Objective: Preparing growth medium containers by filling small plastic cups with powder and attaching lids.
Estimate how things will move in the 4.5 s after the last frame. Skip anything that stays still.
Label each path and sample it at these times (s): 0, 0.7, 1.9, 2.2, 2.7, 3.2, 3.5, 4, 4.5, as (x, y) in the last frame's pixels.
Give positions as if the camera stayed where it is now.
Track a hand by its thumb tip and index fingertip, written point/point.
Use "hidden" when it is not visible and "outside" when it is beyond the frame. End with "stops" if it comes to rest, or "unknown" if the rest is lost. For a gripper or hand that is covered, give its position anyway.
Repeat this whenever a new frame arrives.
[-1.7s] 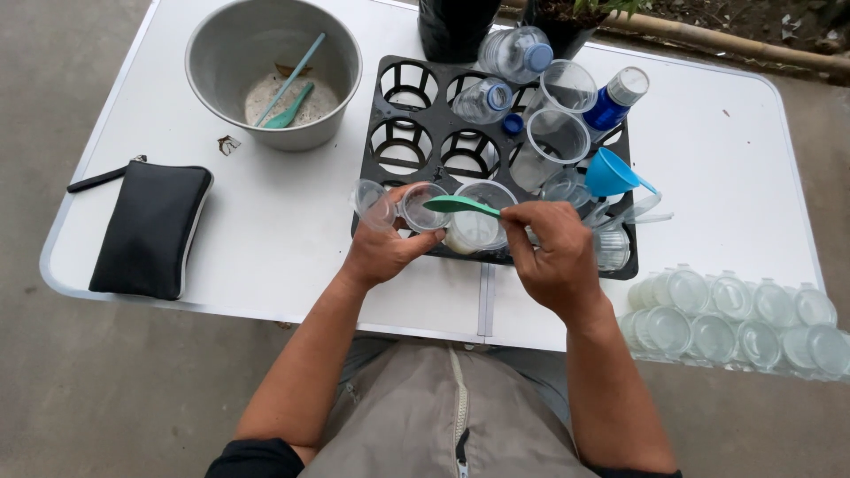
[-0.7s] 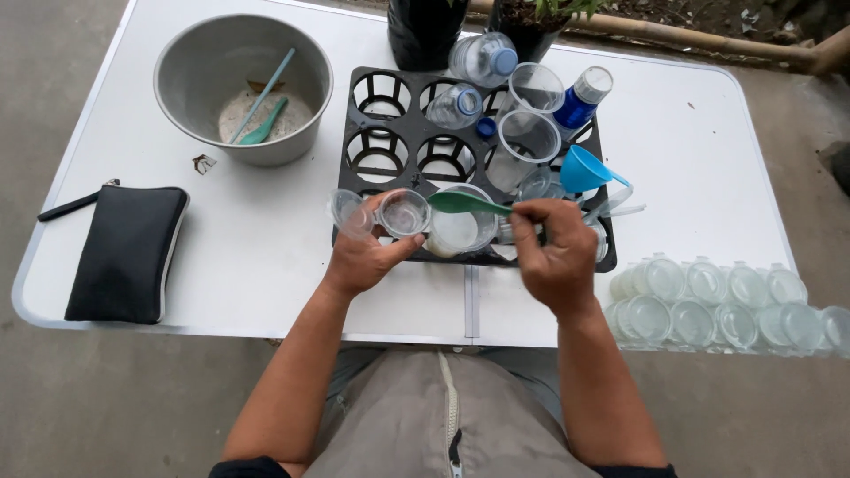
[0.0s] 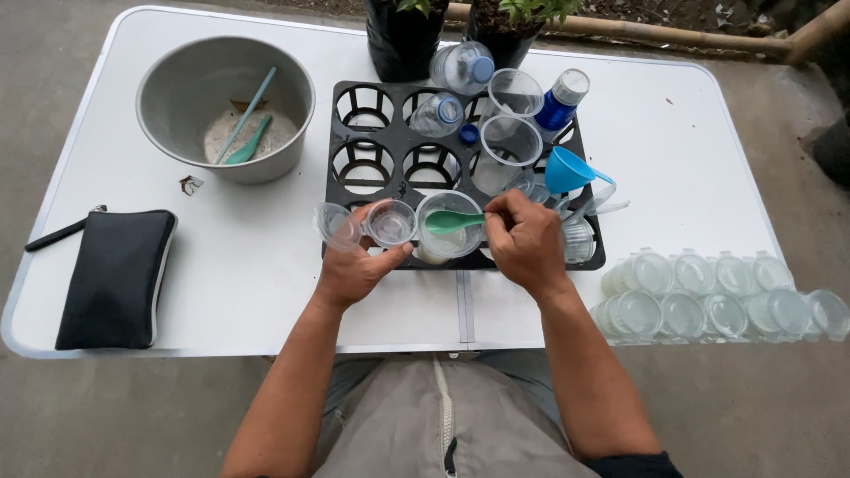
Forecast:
green plastic spoon: (457, 220) (455, 227) (422, 220) (423, 217) (426, 215) (431, 211) (428, 215) (434, 213) (460, 220)
right hand: (492, 213)/(486, 214) (494, 217)/(486, 215) (468, 218)/(463, 219) (468, 224)/(461, 223) (475, 226)/(468, 224) (478, 223)/(475, 220) (472, 223)/(468, 220) (481, 221)/(478, 220) (501, 216)/(496, 216)

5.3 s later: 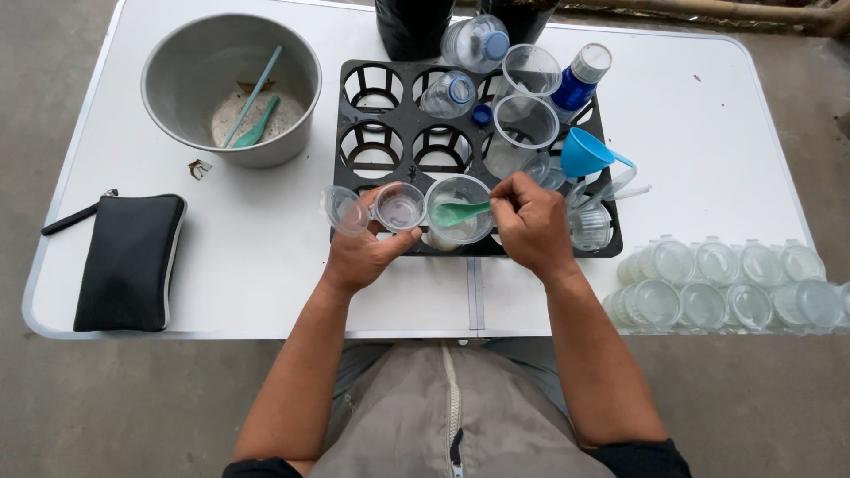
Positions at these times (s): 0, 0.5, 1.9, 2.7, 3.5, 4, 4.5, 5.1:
green plastic spoon: (462, 211) (472, 204) (431, 202) (438, 194) (470, 202) (461, 210) (467, 207) (474, 200)
right hand: (499, 201)/(491, 200) (519, 194)/(512, 190) (477, 212)/(469, 211) (486, 213)/(480, 209) (508, 201)/(504, 199) (498, 202)/(489, 202) (511, 197)/(503, 197) (524, 192)/(520, 188)

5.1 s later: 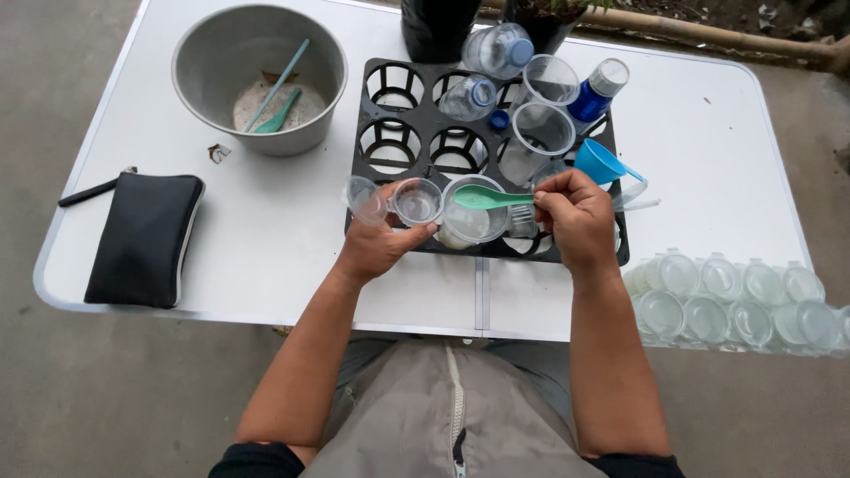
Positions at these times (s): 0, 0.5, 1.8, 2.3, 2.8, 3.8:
green plastic spoon: (490, 199) (470, 197) (447, 199) (451, 198) (496, 191) (479, 206)
right hand: (540, 194)/(536, 190) (522, 193)/(519, 189) (495, 216)/(488, 216) (496, 216)/(493, 214) (547, 200)/(545, 198) (514, 197)/(507, 198)

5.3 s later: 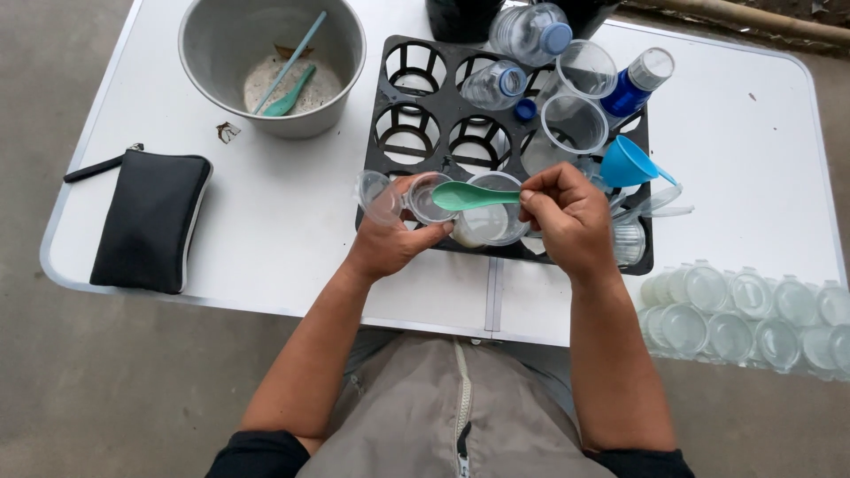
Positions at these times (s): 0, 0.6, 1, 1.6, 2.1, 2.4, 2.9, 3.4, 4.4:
green plastic spoon: (473, 197) (466, 199) (477, 195) (480, 195) (482, 200) (512, 198) (558, 242) (564, 250) (515, 275)
small clear cup with hinged lid: (424, 199) (425, 198) (425, 198) (425, 198) (423, 198) (425, 202) (439, 264) (479, 310) (475, 304)
left hand: (454, 226)/(434, 177) (454, 224)/(436, 177) (454, 224)/(436, 178) (455, 223)/(437, 176) (456, 225)/(437, 179) (455, 228)/(434, 185) (466, 296)/(444, 228) (495, 340)/(486, 288) (490, 331)/(479, 280)
right hand: (528, 194)/(523, 189) (513, 219)/(507, 217) (521, 224)/(520, 221) (522, 222)/(522, 220) (522, 222)/(522, 220) (558, 225)/(566, 221) (611, 266)/(618, 262) (611, 276)/(619, 276) (552, 289)/(552, 289)

